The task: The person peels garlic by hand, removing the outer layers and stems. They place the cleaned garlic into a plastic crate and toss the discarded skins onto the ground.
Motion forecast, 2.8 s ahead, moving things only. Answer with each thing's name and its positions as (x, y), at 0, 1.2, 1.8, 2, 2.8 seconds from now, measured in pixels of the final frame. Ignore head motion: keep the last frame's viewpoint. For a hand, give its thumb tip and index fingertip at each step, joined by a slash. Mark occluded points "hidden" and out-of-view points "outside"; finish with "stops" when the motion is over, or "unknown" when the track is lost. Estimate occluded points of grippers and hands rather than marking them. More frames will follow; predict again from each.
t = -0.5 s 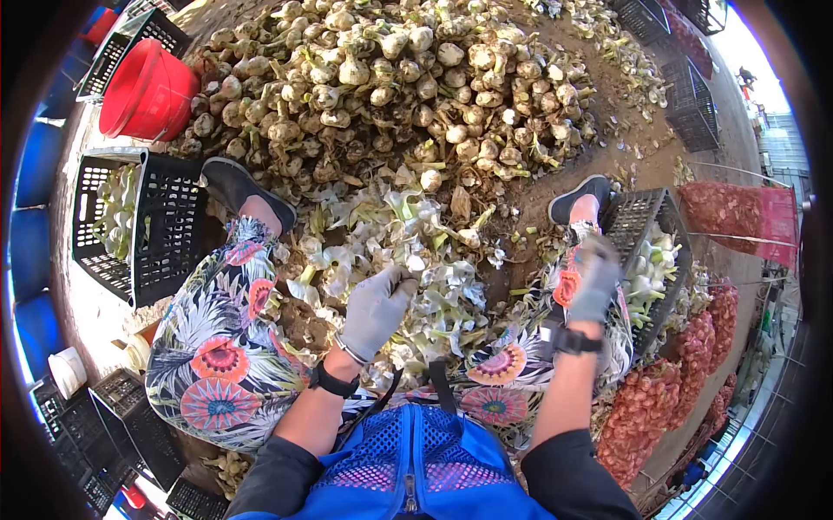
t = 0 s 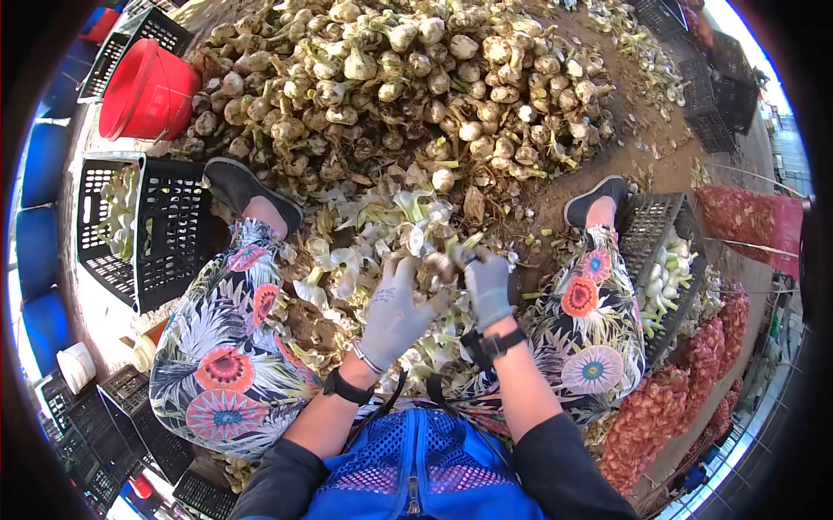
garlic bulb with stem: (458, 251) (412, 285) (419, 292) (421, 292) (425, 296)
left hand: (440, 296)/(416, 264) (405, 290)/(409, 257) (424, 296)/(417, 263) (424, 298)/(408, 261) (416, 296)/(412, 268)
right hand: (456, 248)/(455, 251) (448, 270)/(446, 262) (439, 285)/(437, 283) (436, 285)/(429, 274) (446, 296)/(433, 281)

